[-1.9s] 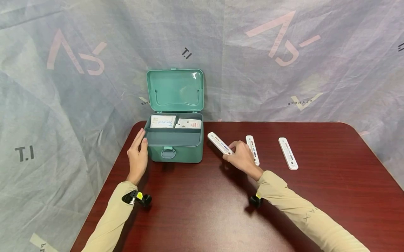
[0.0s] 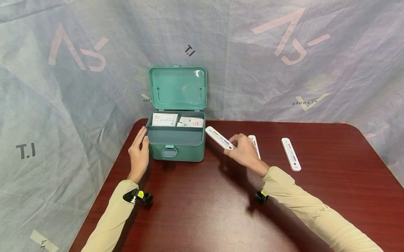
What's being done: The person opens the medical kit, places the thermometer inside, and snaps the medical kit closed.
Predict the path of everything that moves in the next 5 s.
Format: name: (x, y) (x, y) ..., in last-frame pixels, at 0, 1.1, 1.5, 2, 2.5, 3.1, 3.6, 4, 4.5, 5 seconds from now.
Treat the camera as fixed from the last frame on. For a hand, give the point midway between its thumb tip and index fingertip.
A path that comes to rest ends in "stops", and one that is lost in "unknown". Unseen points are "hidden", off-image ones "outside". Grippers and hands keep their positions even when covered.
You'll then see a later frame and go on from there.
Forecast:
white thermometer case: (220, 139) (221, 132) (217, 131) (208, 131) (205, 131) (203, 132) (201, 131) (198, 132) (197, 132) (193, 132)
right hand: (228, 147) (230, 140) (226, 140) (219, 139) (216, 139) (214, 140) (211, 139) (209, 139) (207, 139) (203, 139)

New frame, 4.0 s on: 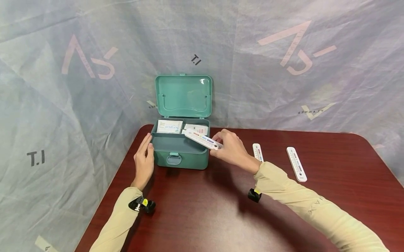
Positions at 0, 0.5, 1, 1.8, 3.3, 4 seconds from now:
white thermometer case: (203, 139) (202, 139) (198, 139) (189, 138) (182, 140) (182, 141)
right hand: (213, 147) (212, 147) (208, 146) (200, 143) (194, 141) (194, 142)

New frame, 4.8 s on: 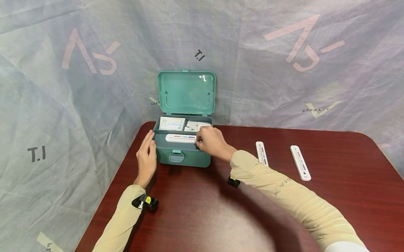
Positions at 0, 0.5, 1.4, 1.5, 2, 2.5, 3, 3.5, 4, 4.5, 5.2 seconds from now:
right hand: (198, 142) (199, 142) (199, 142) (200, 140) (207, 135) (212, 137) (220, 138) (230, 141) (238, 143) (239, 145) (243, 148)

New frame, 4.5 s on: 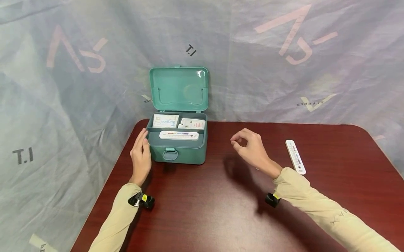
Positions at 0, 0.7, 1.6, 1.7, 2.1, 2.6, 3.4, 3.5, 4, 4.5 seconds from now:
right hand: (232, 142) (237, 144) (249, 147) (250, 147) (255, 150) (259, 155) (260, 159) stops

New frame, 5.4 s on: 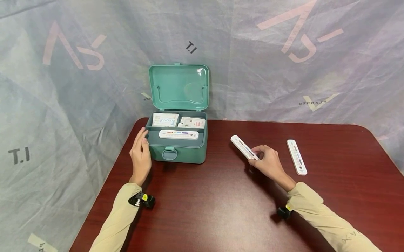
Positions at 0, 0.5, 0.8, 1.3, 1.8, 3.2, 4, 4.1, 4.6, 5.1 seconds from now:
white thermometer case: (245, 149) (242, 147) (241, 145) (239, 143) (236, 141) (211, 136) (198, 134) (197, 134) (190, 136) (186, 140)
right hand: (252, 156) (249, 155) (249, 153) (246, 150) (242, 148) (220, 142) (209, 140) (207, 140) (201, 140) (198, 141)

